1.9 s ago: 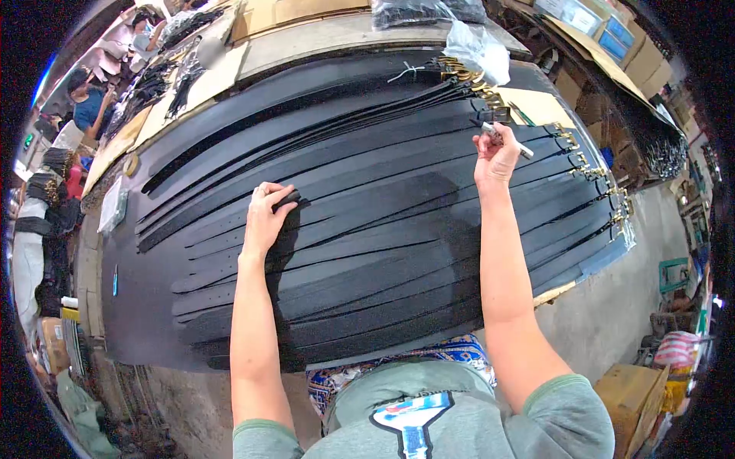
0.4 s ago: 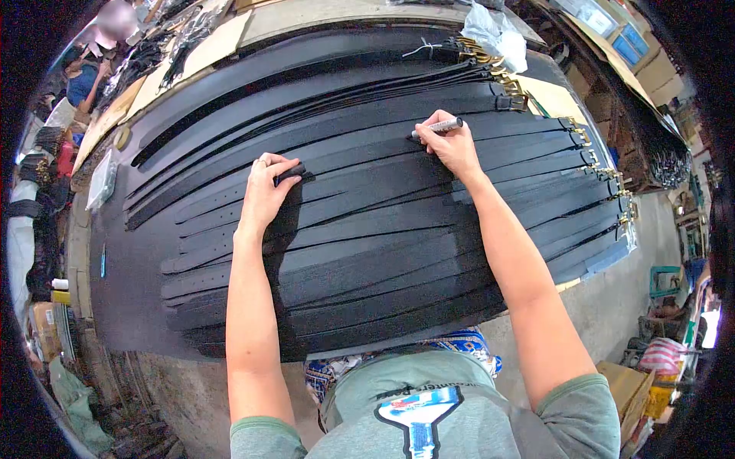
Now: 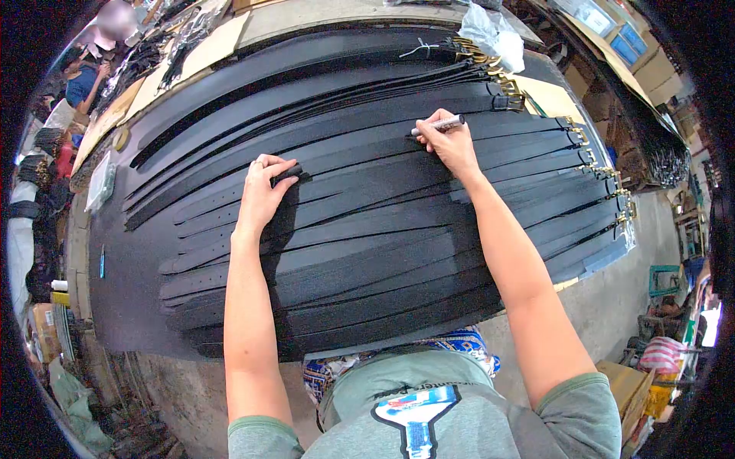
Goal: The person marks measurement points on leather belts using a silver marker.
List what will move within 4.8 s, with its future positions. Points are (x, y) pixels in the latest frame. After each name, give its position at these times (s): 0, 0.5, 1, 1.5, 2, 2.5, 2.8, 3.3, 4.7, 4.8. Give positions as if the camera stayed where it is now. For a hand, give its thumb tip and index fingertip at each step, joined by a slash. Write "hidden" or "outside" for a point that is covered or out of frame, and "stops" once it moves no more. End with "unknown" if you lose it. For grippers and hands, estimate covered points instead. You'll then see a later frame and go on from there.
silver marker: (439, 125) (440, 125) (441, 124) (449, 125) (423, 141) (419, 144) (406, 164) (434, 132) (387, 115) (388, 115)
black leather belt: (362, 153) (362, 153) (362, 153) (362, 153) (362, 153) (362, 153) (364, 150) (348, 147) (327, 162) (327, 162)
left hand: (293, 180)/(292, 162) (293, 180)/(293, 161) (292, 181)/(292, 162) (293, 182)/(292, 161) (293, 181)/(293, 161) (293, 180)/(294, 159) (294, 180)/(297, 158) (295, 181)/(296, 157) (278, 182)/(288, 164) (277, 181)/(288, 164)
right hand: (417, 122)/(424, 131) (419, 123)/(426, 132) (423, 119)/(430, 129) (433, 121)/(440, 134) (399, 146)/(407, 145) (401, 149)/(400, 137) (393, 163)/(392, 151) (411, 129)/(415, 121) (356, 113)/(362, 117) (357, 112)/(362, 115)

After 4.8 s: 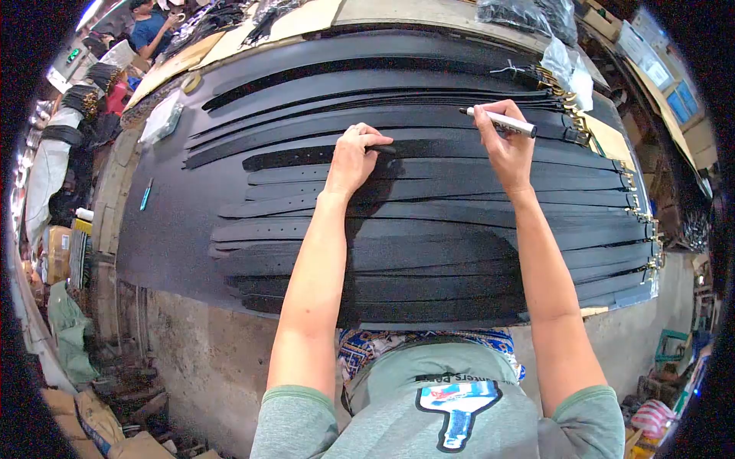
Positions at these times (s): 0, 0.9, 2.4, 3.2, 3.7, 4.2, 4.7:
silver marker: (501, 120) (505, 131) (506, 128) (486, 131) (502, 129) (528, 130) (594, 127)
black marker cap: (381, 148) (386, 153) (401, 137) (392, 129) (383, 119) (425, 117) (422, 129)
black leather belt: (421, 148) (420, 149) (430, 148) (471, 149) stops
left hand: (373, 153)/(388, 140) (371, 153)/(389, 145) (403, 145)/(405, 127) (395, 135)/(399, 127) (386, 121)/(389, 110) (438, 128)/(438, 110) (435, 139)/(435, 121)
right hand: (477, 110)/(478, 114) (485, 120)/(485, 123) (486, 117)/(486, 119) (462, 126)/(465, 135) (485, 118)/(484, 129) (514, 114)/(512, 122) (581, 113)/(580, 122)

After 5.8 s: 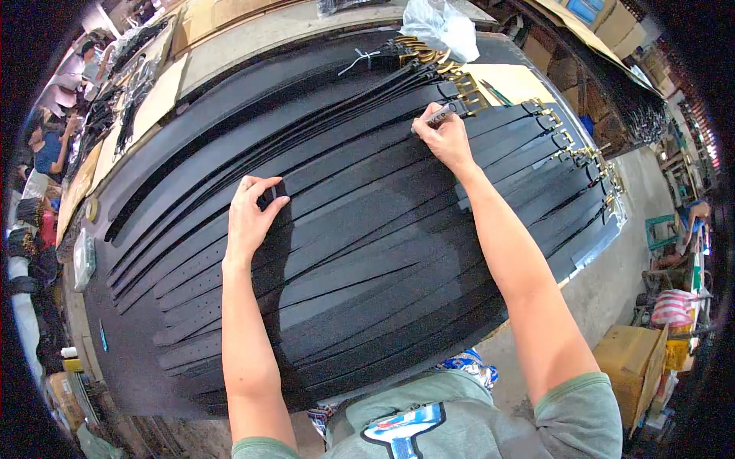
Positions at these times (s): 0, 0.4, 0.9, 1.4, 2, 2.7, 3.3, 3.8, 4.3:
silver marker: (434, 118) (438, 116) (435, 116) (425, 122) (424, 121) stops
right hand: (415, 123)/(425, 128) (419, 119)/(426, 127) (414, 121)/(422, 128) (404, 123)/(413, 131) (404, 122)/(414, 132) (397, 128)/(408, 134) stops

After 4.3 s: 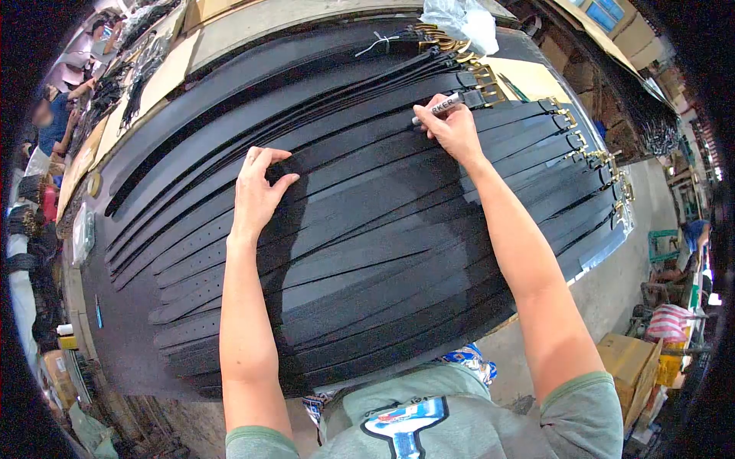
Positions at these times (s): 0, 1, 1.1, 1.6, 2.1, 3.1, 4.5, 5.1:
silver marker: (438, 109) (439, 108) (438, 108) (438, 110) (437, 109) (426, 115) (513, 101) (447, 104)
right hand: (415, 109)/(424, 121) (417, 112)/(425, 117) (416, 113)/(424, 118) (414, 114)/(424, 119) (414, 114)/(423, 119) (403, 120)/(411, 124) (499, 84)/(498, 98) (426, 105)/(434, 114)

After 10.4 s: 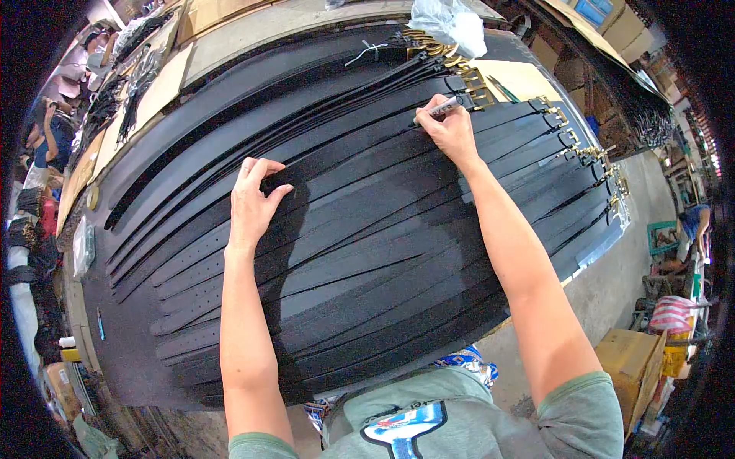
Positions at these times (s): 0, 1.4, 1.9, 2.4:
silver marker: (438, 110) (434, 112) (436, 111) (496, 100)
right hand: (418, 112)/(427, 118) (413, 113)/(424, 120) (416, 112)/(427, 117) (479, 88)/(478, 99)

